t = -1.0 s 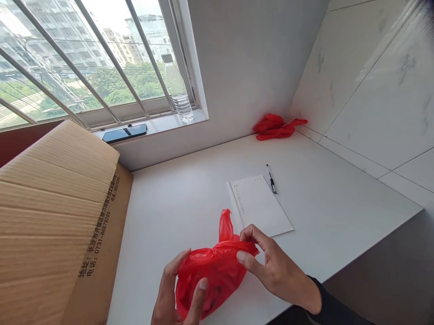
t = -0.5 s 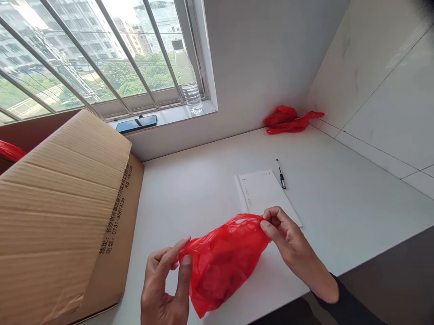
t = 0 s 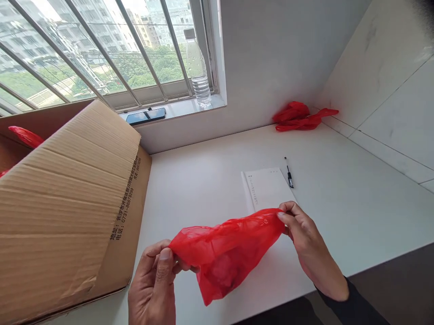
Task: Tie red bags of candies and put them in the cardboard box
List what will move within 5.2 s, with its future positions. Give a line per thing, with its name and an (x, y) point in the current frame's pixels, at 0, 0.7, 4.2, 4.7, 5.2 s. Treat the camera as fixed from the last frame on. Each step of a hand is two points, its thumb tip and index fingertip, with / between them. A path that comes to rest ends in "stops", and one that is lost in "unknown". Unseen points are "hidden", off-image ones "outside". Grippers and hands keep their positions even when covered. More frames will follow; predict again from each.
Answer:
red plastic bag of candies: (225, 255) (221, 243) (240, 280) (254, 290) (259, 315)
left hand: (167, 250)/(173, 247) (186, 254)/(182, 241) (181, 291)/(176, 250) (229, 295)/(230, 296) (234, 297)/(251, 308)
right hand: (279, 210)/(281, 220) (234, 252)/(224, 234) (294, 226)/(291, 197) (306, 299)/(279, 288) (276, 291)/(264, 305)

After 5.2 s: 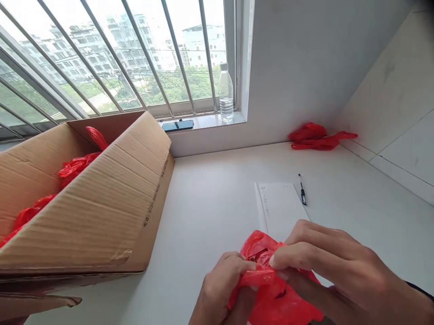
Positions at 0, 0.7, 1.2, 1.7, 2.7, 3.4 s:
red plastic bag of candies: (271, 284) (265, 295) (257, 277) (253, 278) (246, 278) (250, 270)
left hand: (251, 271)/(263, 286) (225, 242)/(236, 238) (235, 240)/(247, 251) unknown
right hand: (287, 267)/(277, 271) (271, 260)/(259, 271) (283, 266)/(270, 263) (262, 282)/(248, 241) (251, 236)/(237, 220) (256, 228)/(253, 233)

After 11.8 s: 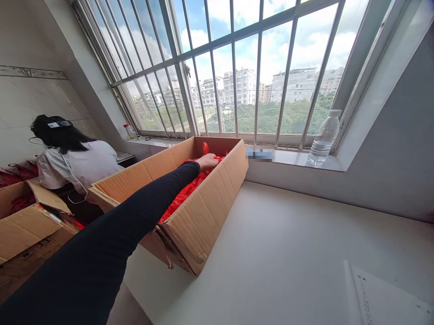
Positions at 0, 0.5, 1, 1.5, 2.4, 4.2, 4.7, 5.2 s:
red plastic bag of candies: (205, 172) (207, 154) (292, 234) outside outside outside outside outside
left hand: (224, 162)/(222, 162) (217, 132)/(214, 132) (278, 187)/(272, 205) outside/(308, 321) outside/(308, 305) (312, 304)/(305, 291) (333, 317)/(314, 296) outside/(304, 301)

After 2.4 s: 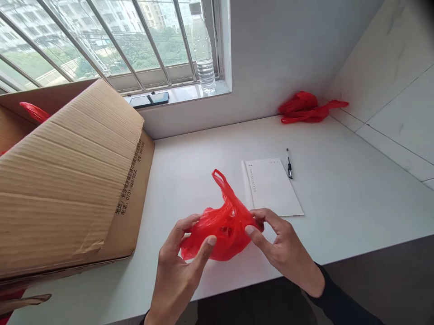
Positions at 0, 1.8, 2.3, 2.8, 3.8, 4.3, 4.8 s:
red plastic bag of candies: (222, 231) (217, 222) (221, 226) (214, 232) (217, 230) (214, 227) (211, 228)
left hand: (210, 232)/(202, 223) (193, 224)/(195, 217) (207, 221)/(203, 215) (190, 241)/(191, 226) (175, 228)/(187, 227) (190, 227)/(182, 216) (185, 228)/(175, 213)
right hand: (251, 228)/(249, 221) (240, 260)/(215, 266) (231, 223)/(220, 221) (227, 219)/(223, 221) (237, 224)/(223, 213) (227, 215)/(215, 210) (224, 217)/(210, 213)

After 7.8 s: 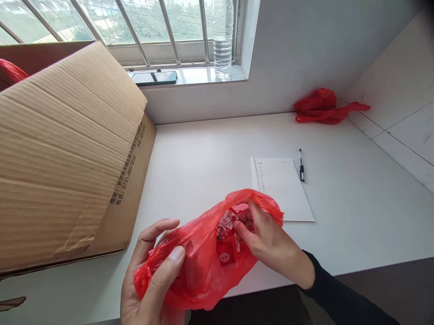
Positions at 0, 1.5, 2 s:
right hand: (239, 222)/(236, 216) (240, 229)/(230, 209) (234, 244)/(230, 253)

